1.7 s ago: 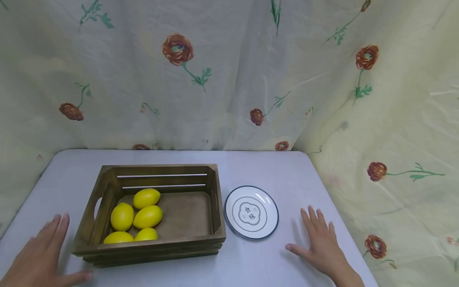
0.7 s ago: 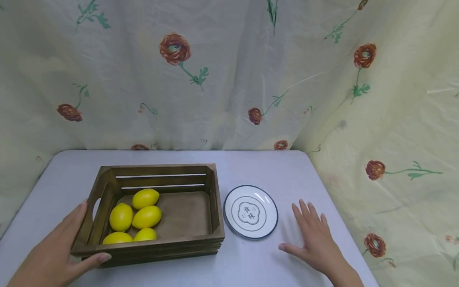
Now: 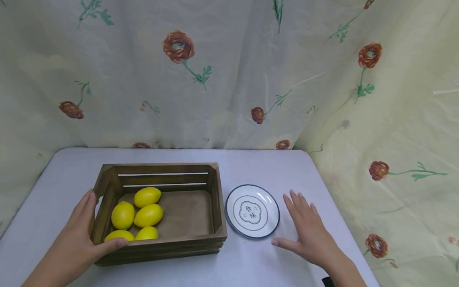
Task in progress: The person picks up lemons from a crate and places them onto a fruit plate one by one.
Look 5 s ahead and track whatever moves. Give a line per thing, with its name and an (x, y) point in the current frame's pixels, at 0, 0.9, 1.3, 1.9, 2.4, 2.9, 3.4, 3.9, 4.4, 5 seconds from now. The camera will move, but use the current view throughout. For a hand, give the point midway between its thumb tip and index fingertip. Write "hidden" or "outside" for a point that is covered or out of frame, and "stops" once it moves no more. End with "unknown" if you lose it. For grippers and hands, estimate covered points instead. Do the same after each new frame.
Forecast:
right hand: (279, 213) (241, 193) (217, 188) (183, 184) (174, 196) (167, 204) (159, 206) (158, 206) stops

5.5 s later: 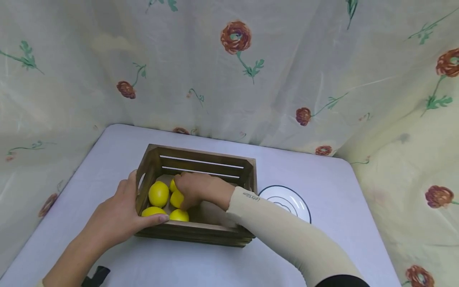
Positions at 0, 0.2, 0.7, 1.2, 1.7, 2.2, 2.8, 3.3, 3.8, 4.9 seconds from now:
yellow lemon: (179, 199) (178, 198) (175, 198) (180, 198) (189, 199) (191, 203) (200, 207) (212, 206) (230, 208) (285, 208)
right hand: (188, 192) (186, 192) (183, 192) (189, 195) (197, 196) (199, 200) (206, 205) (218, 203) (235, 206) (287, 206)

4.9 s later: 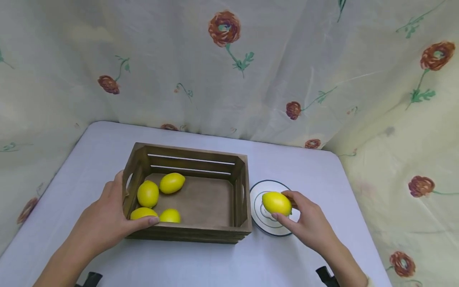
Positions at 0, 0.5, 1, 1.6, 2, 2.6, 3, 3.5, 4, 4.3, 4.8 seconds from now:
right hand: (278, 202) (280, 205) (279, 204) (280, 204) (280, 203) (282, 201) (282, 196) (273, 184) (251, 167) (225, 160) (186, 179)

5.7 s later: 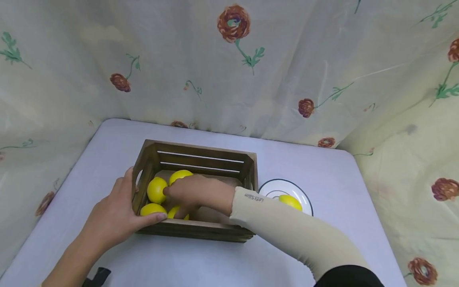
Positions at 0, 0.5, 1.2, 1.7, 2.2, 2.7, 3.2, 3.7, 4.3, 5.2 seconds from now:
yellow lemon: (178, 214) (178, 213) (178, 212) (178, 212) (176, 211) (175, 207) (179, 193) (185, 187) (202, 189) (277, 205)
right hand: (181, 205) (187, 209) (192, 209) (192, 208) (191, 209) (188, 205) (189, 190) (194, 185) (210, 187) (280, 202)

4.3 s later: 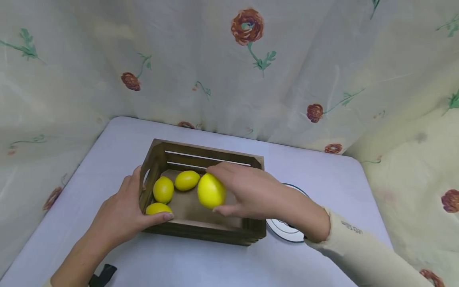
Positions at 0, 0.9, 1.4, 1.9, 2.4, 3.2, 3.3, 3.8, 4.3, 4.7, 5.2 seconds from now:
yellow lemon: (212, 191) (287, 209) (307, 207) (310, 208) (315, 213) (312, 222) stops
right hand: (218, 188) (287, 206) (306, 204) (309, 205) (314, 208) (311, 217) stops

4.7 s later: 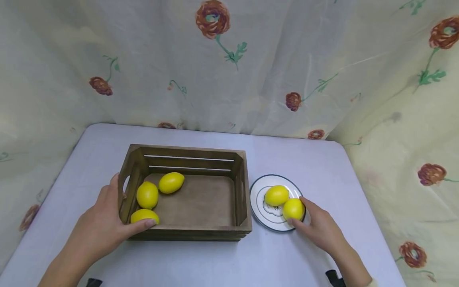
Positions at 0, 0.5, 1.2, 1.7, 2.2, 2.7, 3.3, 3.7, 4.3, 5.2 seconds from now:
left hand: (146, 194) (147, 193) (139, 183) (131, 184) stops

